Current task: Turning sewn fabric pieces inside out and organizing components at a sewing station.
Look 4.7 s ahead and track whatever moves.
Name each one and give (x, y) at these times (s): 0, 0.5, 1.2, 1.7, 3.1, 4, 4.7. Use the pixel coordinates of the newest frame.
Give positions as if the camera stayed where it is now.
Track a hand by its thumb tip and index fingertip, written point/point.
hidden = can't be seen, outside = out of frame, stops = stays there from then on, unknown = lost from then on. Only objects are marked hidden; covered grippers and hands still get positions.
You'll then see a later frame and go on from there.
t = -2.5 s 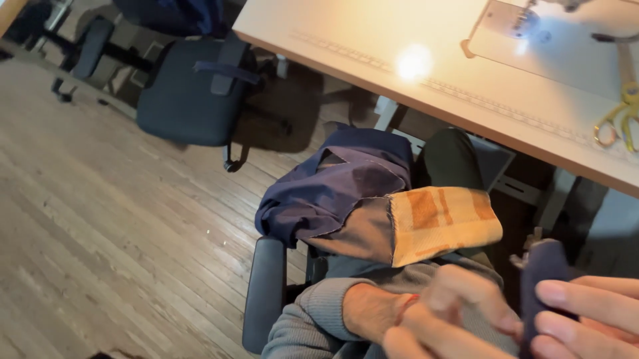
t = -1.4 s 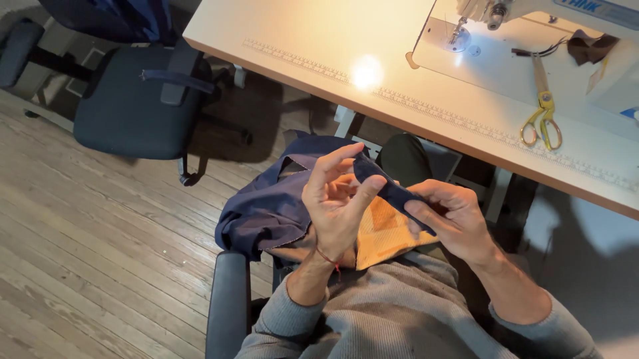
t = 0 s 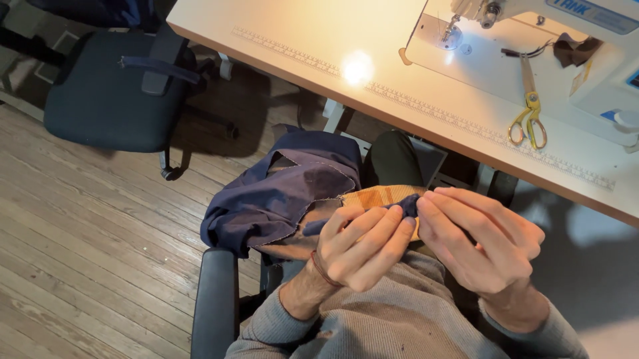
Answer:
small navy sewn fabric tube: (404, 206) (411, 202) (392, 207) (405, 218) (383, 217) (409, 237) (395, 209)
left hand: (400, 225)/(407, 217) (414, 229)/(407, 217) (388, 195)/(384, 187) (396, 225)/(393, 213) (397, 221)/(397, 221) (389, 228)/(391, 220) (391, 215)/(387, 208)
right hand: (424, 203)/(429, 197) (427, 191)/(436, 191) (423, 191)/(420, 187) (416, 213)/(423, 208) (422, 240)/(421, 214) (416, 226)/(443, 223) (417, 210)/(431, 207)

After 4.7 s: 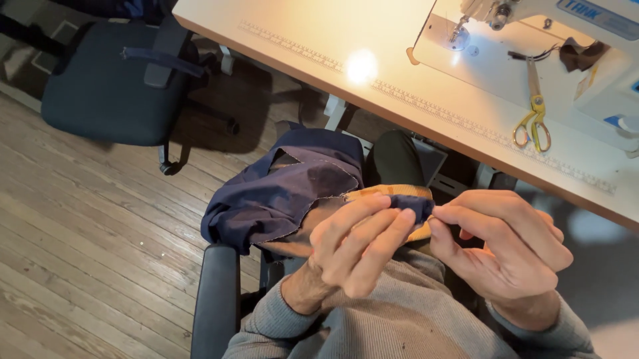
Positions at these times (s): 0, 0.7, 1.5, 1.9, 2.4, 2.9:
small navy sewn fabric tube: (411, 207) (401, 250) (410, 219) (411, 225) (411, 219) (400, 211)
left hand: (407, 213)/(405, 206) (418, 230)/(408, 213) (413, 223)/(398, 212) (419, 234)/(398, 224) (410, 228)/(393, 216) (404, 220)/(390, 203)
right hand: (434, 209)/(448, 207) (428, 212)/(437, 209) (426, 215)/(436, 204) (428, 224)/(429, 208) (429, 208)/(434, 206) (419, 212)/(418, 201)

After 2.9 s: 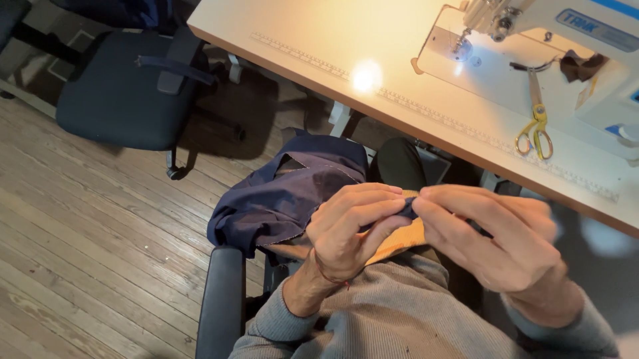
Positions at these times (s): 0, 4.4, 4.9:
small navy sewn fabric tube: (406, 209) (459, 272) (420, 212)
left hand: (410, 219)/(397, 202) (442, 280)/(433, 277) (411, 213)/(406, 208)

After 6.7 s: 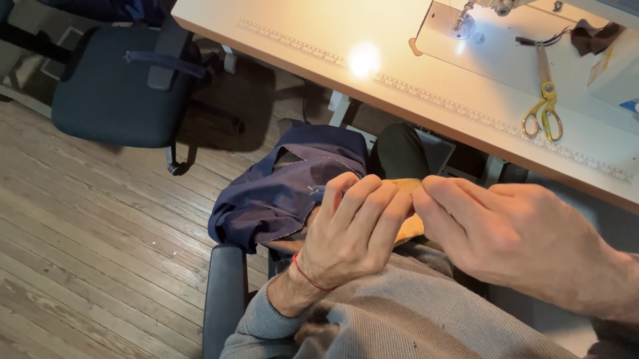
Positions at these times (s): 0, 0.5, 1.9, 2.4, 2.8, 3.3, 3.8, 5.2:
small navy sewn fabric tube: (410, 202) (417, 205) (414, 215) (387, 176) (392, 176) (393, 181) (403, 193) (407, 225)
left hand: (403, 203)/(401, 189) (408, 202)/(399, 193) (392, 228)/(403, 203) (394, 203)/(386, 187) (391, 192)/(390, 184) (396, 186)/(390, 183) (398, 201)/(393, 204) (394, 241)/(385, 249)
right hand: (451, 209)/(441, 187) (429, 199)/(442, 193) (461, 207)/(544, 188) (411, 204)/(489, 222) (410, 209)/(484, 235) (413, 192)/(461, 197) (428, 196)/(499, 217) (424, 199)/(438, 201)

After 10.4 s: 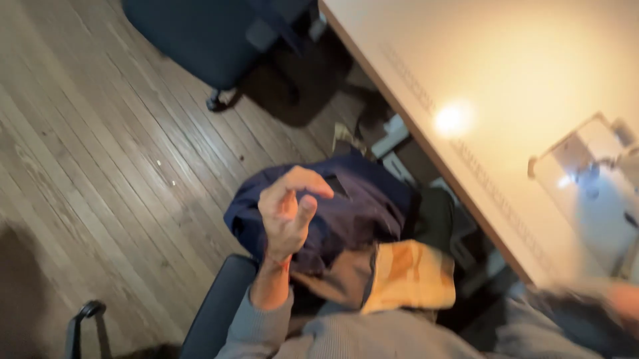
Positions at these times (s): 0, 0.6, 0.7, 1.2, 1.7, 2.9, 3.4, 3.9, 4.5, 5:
small navy sewn fabric tube: hidden (470, 142) (470, 148) (465, 187) (460, 239) (485, 301) (522, 336) (518, 344) (519, 344) (510, 328)
left hand: (314, 201)/(319, 191) (300, 213)/(307, 200) (299, 215)/(304, 202) (329, 214)/(331, 201) (439, 245)/(448, 202) (490, 308)/(529, 275) (511, 339)/(521, 330) (514, 329)/(516, 317) (515, 330)/(507, 322) (520, 334)/(509, 319)
right hand: (535, 134)/(534, 132) (516, 110)/(519, 109) (511, 96)/(516, 95) (475, 136)/(488, 135) (497, 208)/(491, 205) (483, 309)/(497, 287) (519, 336)/(537, 331) (524, 340)/(538, 341) (532, 353)/(560, 349) (517, 338)/outside

